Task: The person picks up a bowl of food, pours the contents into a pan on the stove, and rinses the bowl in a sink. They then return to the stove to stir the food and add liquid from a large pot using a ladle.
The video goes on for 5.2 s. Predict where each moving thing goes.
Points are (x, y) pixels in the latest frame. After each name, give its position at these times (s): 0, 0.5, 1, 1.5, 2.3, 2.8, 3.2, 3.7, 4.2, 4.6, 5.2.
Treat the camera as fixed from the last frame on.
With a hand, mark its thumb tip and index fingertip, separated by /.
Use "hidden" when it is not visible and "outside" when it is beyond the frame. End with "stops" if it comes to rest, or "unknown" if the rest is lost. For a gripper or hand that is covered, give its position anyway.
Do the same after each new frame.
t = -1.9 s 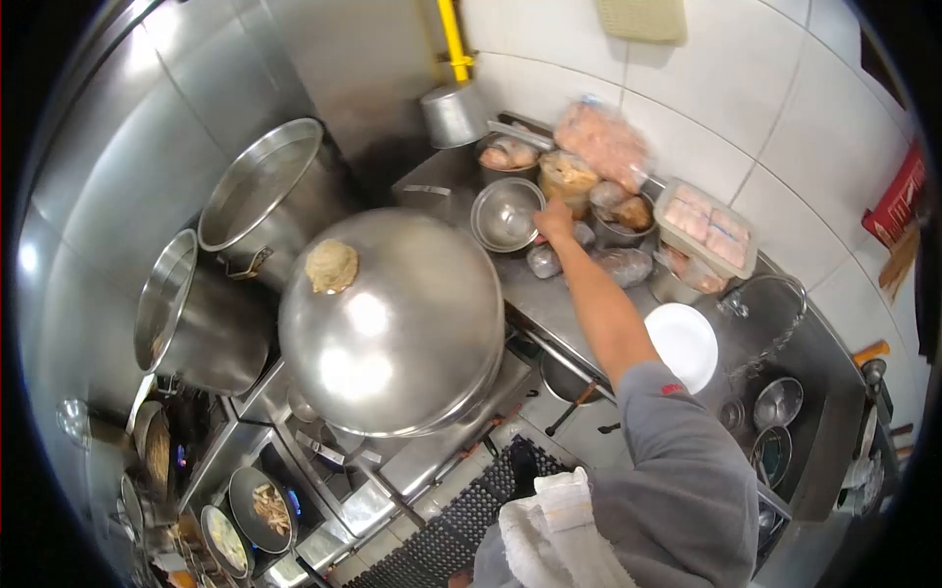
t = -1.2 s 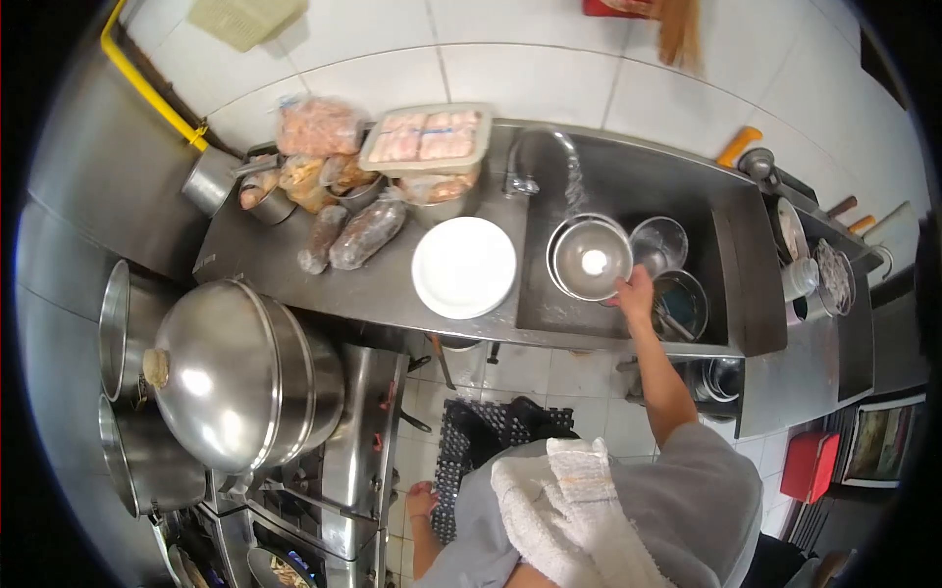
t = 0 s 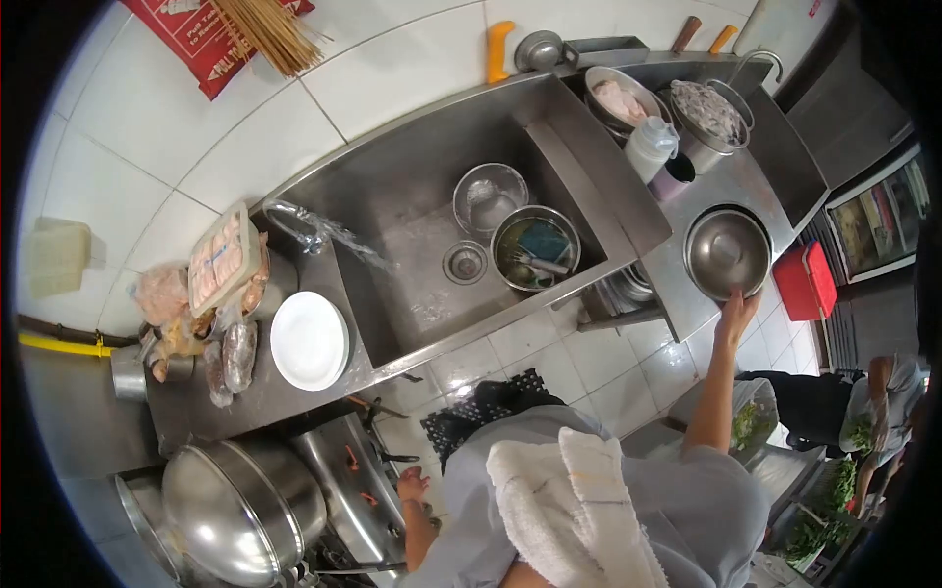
steel mixing bowl: (727, 254) (688, 266) hidden hidden hidden hidden hidden hidden hidden hidden hidden
long steel ladle: (345, 571) (345, 571) (345, 571) (345, 571) (345, 571) (345, 571) outside outside outside outside outside
left hand: (412, 469)/(417, 468) (433, 487)/(436, 487) (557, 531)/(555, 533) (579, 526)/(584, 522) outside/(550, 583) (591, 560)/(594, 555) outside outside stops
right hand: (737, 279)/(747, 272) (528, 296)/(523, 299) (311, 243)/(306, 247) (389, 246)/(396, 244) (437, 503)/(440, 496) outside outside outside outside outside outside

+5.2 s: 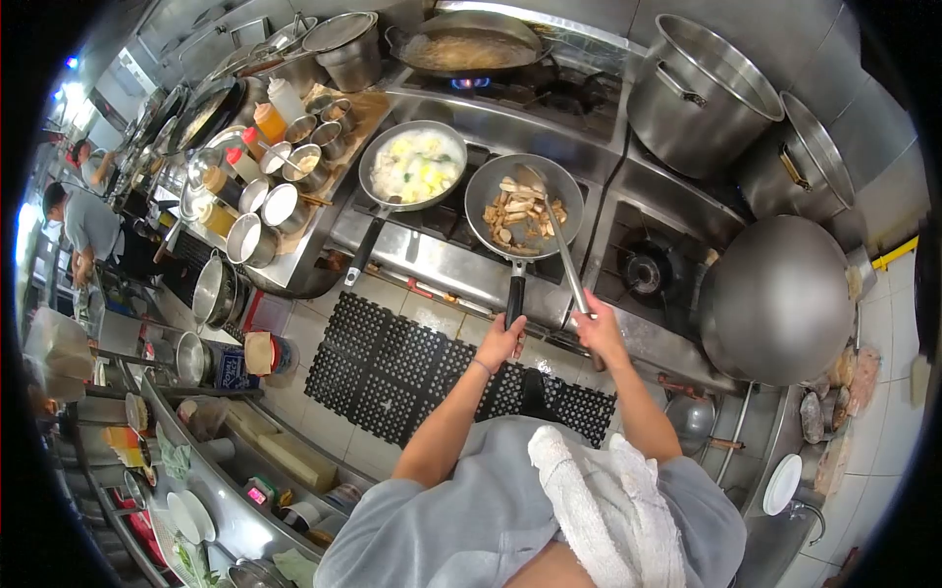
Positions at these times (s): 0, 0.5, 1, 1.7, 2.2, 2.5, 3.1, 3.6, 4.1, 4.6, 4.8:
long steel ladle: (562, 247) (559, 269) (573, 250) (557, 265) (573, 257) (561, 248) (562, 287) (562, 255) (564, 271) (570, 259) (563, 251)
right hand: (578, 314)/(586, 286) (601, 345)/(602, 312) (596, 334)/(603, 303) (596, 340)/(597, 307) (592, 334)/(600, 302) (576, 313)/(585, 288) (613, 364)/(612, 331) (573, 333)/(583, 307) (615, 356)/(610, 321) (570, 340)/(581, 314) (574, 320)/(583, 293)

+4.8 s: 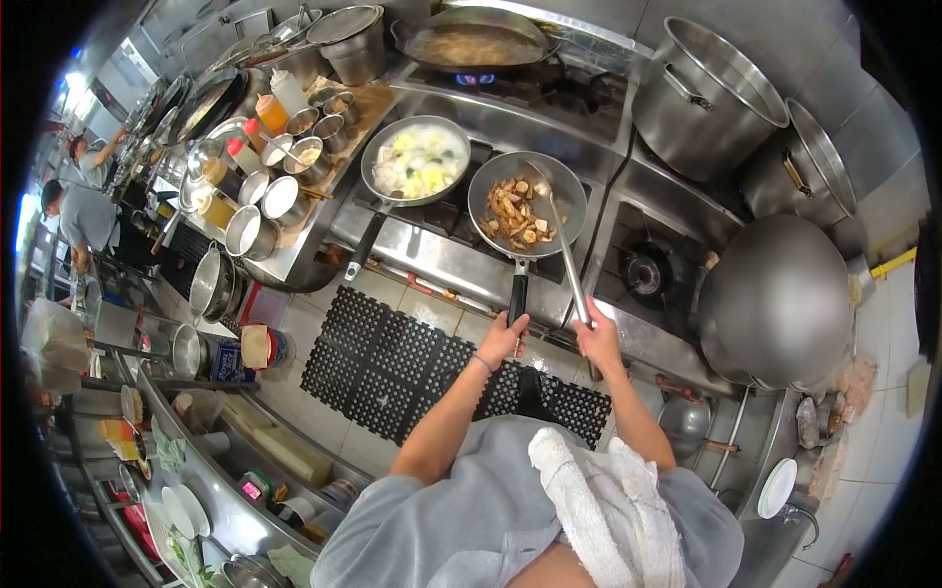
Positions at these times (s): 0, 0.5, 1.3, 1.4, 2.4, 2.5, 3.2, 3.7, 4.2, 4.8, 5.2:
long steel ladle: (565, 250) (556, 273) (554, 239) (548, 243) (561, 240) (556, 232) (592, 248) (595, 263) (604, 266) (595, 270) (555, 289)
left hand: (529, 315)/(523, 321) (529, 315)/(523, 322) (531, 313)/(525, 320) (531, 314)/(526, 321) (531, 319)/(527, 327) (532, 318)/(528, 327) (534, 321)/(525, 324) (533, 322)/(526, 327) (538, 326)/(532, 329) (520, 339)/(518, 338) (434, 416)/(435, 423)
right hand: (576, 320)/(585, 293) (596, 361)/(595, 329) (578, 300)/(582, 271) (586, 312)/(588, 280) (577, 310)/(583, 281) (582, 304)/(585, 274) (613, 325)/(617, 295) (648, 320)/(638, 291) (643, 331)/(639, 298) (627, 353)/(627, 322) (583, 372)/(586, 341)

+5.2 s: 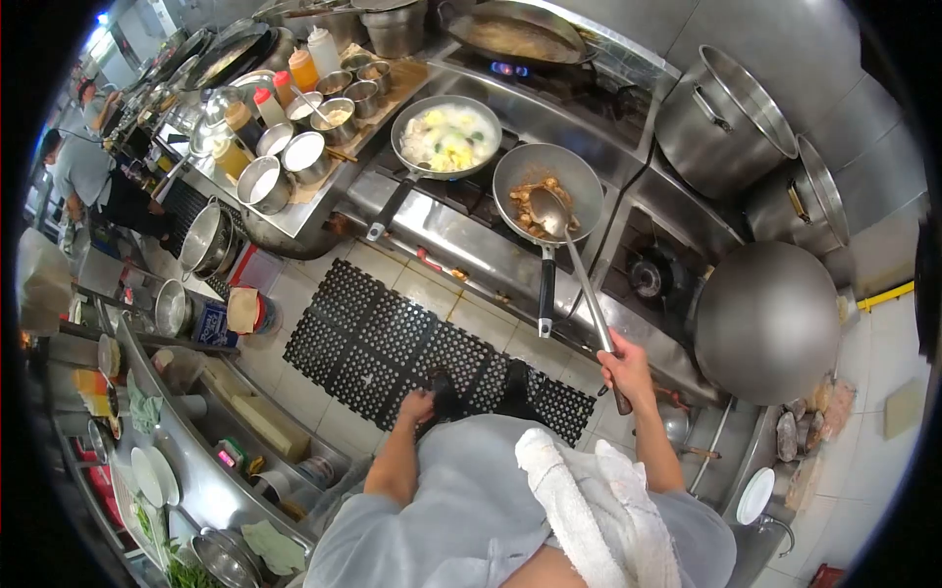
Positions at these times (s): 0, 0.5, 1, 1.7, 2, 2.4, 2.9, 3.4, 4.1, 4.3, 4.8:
long steel ladle: (580, 272) (571, 264) (588, 256) (590, 262) (595, 247) (583, 239) (584, 247) (581, 234) (596, 240) (587, 237) (584, 237)
left hand: (433, 394)/(432, 401) (379, 407)/(382, 411) (411, 411)/(411, 415) (425, 401)/(426, 406) (421, 410)/(423, 414) (422, 408)/(422, 411) (416, 408)/(417, 413) (421, 405)/(422, 409) (425, 399)/(426, 403) (426, 405)/(428, 412) (431, 411)/(433, 416)
right hand: (599, 353)/(604, 325) (607, 357)/(612, 325) (613, 339)/(617, 312) (622, 320)/(611, 311) (621, 325)/(623, 296) (610, 319)/(613, 290) (612, 321)/(614, 293) (601, 306)/(606, 280) (607, 298)/(602, 284) (603, 290)/(592, 287) (617, 295)/(603, 296)

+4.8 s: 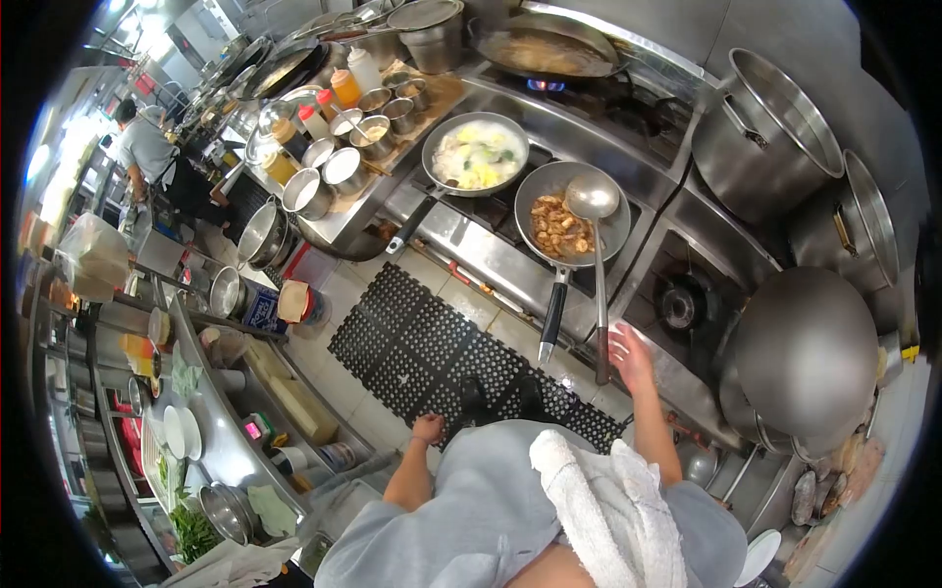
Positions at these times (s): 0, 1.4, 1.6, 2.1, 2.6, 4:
long steel ladle: (599, 262) (585, 263) (574, 264) (539, 316) (605, 268) (598, 293)
gray frying pan with browned food slices: (573, 215) (566, 219) (565, 220) (558, 234) (565, 213) (574, 216)
left hand: (441, 416)/(444, 421) (512, 315)/(507, 314) (510, 312)/(508, 308) (508, 330)/(505, 323) (526, 296)/(519, 296) (540, 314)/(532, 312)
right hand: (627, 326)/(615, 324) (579, 350)/(600, 324) (571, 334)/(587, 309) (565, 418)/(578, 380) (592, 370)/(613, 344) (635, 392)/(642, 359)

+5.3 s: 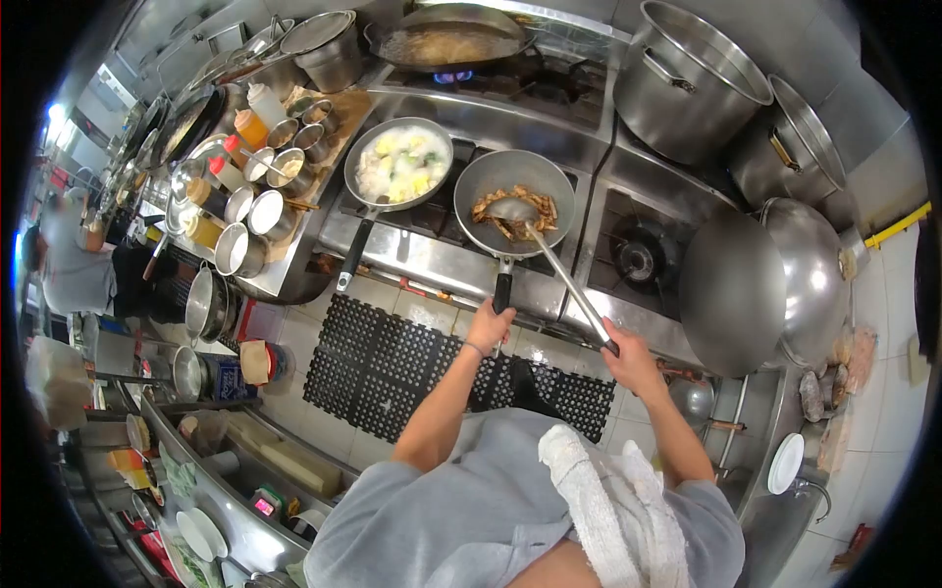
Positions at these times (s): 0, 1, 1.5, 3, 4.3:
long steel ladle: (559, 269) (578, 283) (575, 303) (540, 252) (581, 295)
gray frying pan with browned food slices: (514, 203) (525, 218) (521, 224) (519, 204) (523, 211)
left hand: (514, 311)/(507, 310) (509, 335)/(502, 326) (505, 345)/(500, 336) (509, 306)/(501, 303) (507, 327)/(499, 319)
right hand: (607, 352)/(607, 319) (636, 365)/(633, 330) (632, 384)/(631, 347) (598, 327)/(588, 294) (636, 382)/(637, 347)

